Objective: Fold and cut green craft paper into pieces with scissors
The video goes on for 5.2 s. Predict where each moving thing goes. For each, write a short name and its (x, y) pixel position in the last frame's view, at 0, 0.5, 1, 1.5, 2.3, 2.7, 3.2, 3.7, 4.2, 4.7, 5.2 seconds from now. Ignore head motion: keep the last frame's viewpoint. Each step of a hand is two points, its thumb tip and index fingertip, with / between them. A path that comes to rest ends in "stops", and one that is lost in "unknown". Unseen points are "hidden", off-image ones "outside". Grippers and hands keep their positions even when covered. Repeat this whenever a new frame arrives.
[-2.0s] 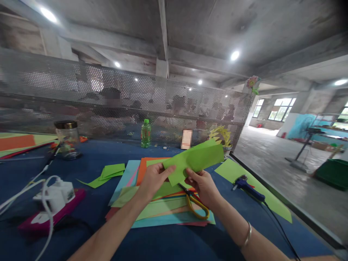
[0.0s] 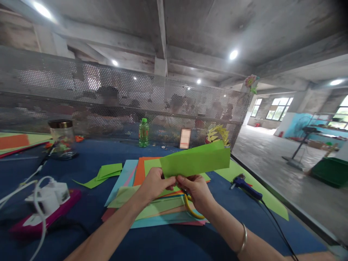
bright green folded paper strip: (195, 160) (189, 156) (189, 157) (185, 157) (180, 155) (182, 155) (186, 156) (180, 158) (175, 157) (170, 154) (174, 157)
left hand: (180, 181)/(176, 182) (178, 178)/(172, 184) (175, 179)/(169, 183) (178, 176)/(176, 169) (175, 170)/(173, 164) (178, 171)/(174, 165) (182, 173)/(180, 169) (183, 173)/(180, 168) (177, 171)/(174, 167) (172, 168)/(167, 165) (176, 170)/(174, 164)
right hand: (178, 177)/(178, 177) (188, 168)/(189, 171) (191, 166)/(192, 169) (188, 167)/(192, 173) (188, 167)/(185, 171) (189, 166)/(187, 170) (192, 166)/(191, 169) (186, 170)/(184, 174) (193, 166)/(194, 168) (207, 157)/(206, 157) (181, 172)/(180, 172)

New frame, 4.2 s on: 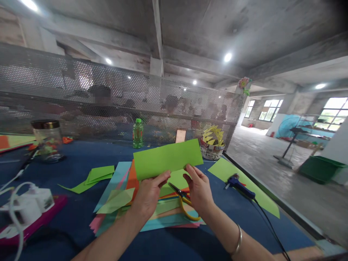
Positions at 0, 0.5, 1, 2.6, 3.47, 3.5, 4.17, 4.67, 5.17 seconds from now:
bright green folded paper strip: (169, 159) (163, 156) (168, 159) (186, 154) (168, 155) (168, 155) (192, 162) (178, 190) (152, 158)
left hand: (171, 173)/(168, 169) (166, 170)/(161, 167) (170, 172)/(168, 166) (164, 164)/(164, 167) (162, 168)/(159, 168) (162, 167)/(159, 168) (153, 158)/(154, 157) (171, 203)/(179, 194) (150, 166)/(152, 162)
right hand: (187, 167)/(188, 169) (201, 158)/(201, 158) (175, 174)/(174, 174) (188, 165)/(189, 167) (198, 160)/(200, 163) (199, 159)/(199, 163) (213, 150)/(214, 156) (194, 154)/(193, 160) (192, 205)/(183, 191)

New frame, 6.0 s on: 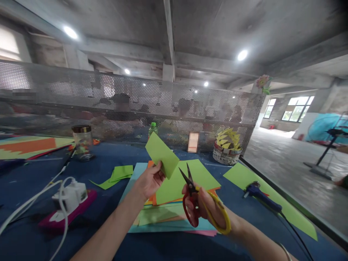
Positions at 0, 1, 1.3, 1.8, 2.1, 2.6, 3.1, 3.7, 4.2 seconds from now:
bright green folded paper strip: (162, 154) (165, 155) (165, 156) (170, 156) (170, 155) (171, 155) (173, 157) (172, 158) (174, 160)
left hand: (162, 164)/(162, 161) (164, 164)/(164, 161) (164, 164)/(164, 162) (172, 165)/(172, 163) (171, 165)/(171, 162) (172, 166)/(171, 163) (174, 168)/(174, 164) (175, 169)/(175, 165) (177, 171)/(177, 167)
right hand: (198, 187)/(185, 196) (197, 188)/(185, 198) (198, 187)/(185, 197) (197, 186)/(185, 193) (201, 183)/(187, 191) (203, 187)/(189, 197) (200, 190)/(190, 185) (203, 188)/(193, 179) (204, 188)/(195, 179)

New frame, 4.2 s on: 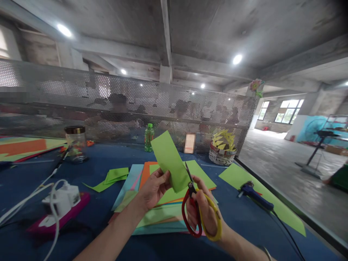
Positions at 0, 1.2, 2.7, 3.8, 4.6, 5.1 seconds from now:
bright green folded paper strip: (170, 161) (165, 157) (166, 162) (169, 167) (170, 169) (171, 170)
scissors with red and yellow handles: (195, 197) (188, 194) (189, 196) stops
left hand: (172, 172)/(173, 168) (168, 170)/(167, 166) (172, 175)/(170, 172) (166, 168)/(165, 167) (164, 164)/(166, 165) (165, 164)/(167, 165)
right hand: (199, 188)/(190, 179) (193, 203)/(187, 208) (190, 197)/(187, 206) (190, 196)/(190, 210) (193, 194)/(186, 209) (195, 193)/(187, 212)

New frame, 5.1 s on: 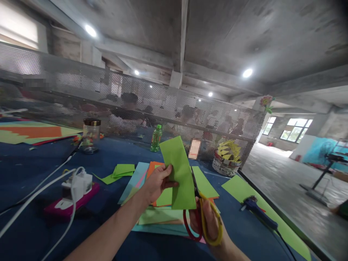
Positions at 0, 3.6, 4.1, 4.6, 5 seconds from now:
bright green folded paper strip: (179, 173) (189, 186) stops
scissors with red and yellow handles: (198, 202) hidden (203, 184) stops
left hand: (175, 166)/(176, 167) (187, 180)/(189, 184) stops

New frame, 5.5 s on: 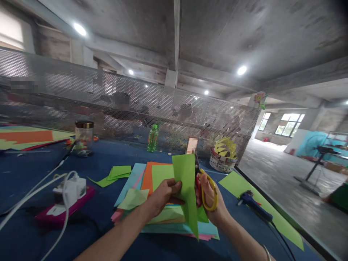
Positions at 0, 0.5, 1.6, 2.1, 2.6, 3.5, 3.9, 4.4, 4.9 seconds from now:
bright green folded paper strip: (188, 188) (188, 190) (179, 191) (179, 191) (180, 187) (182, 179) stops
scissors with red and yellow handles: (201, 178) (202, 175) (208, 196) stops
small pale green paper piece: (133, 199) (133, 199) (133, 199) (133, 199) (138, 199) (181, 214) (182, 214) (180, 216) (177, 213)
left hand: (184, 182)/(187, 186) (184, 183)/(185, 188) (176, 184)/(172, 190) (175, 180)/(170, 187) (141, 192)/(143, 190) (177, 207)/(179, 208) (176, 207)/(185, 201) (167, 218)/(181, 221) (166, 199)/(173, 197)
right hand: (203, 174)/(197, 190) (204, 172)/(199, 185) (189, 215)/(185, 218) (188, 213)/(184, 218) unknown

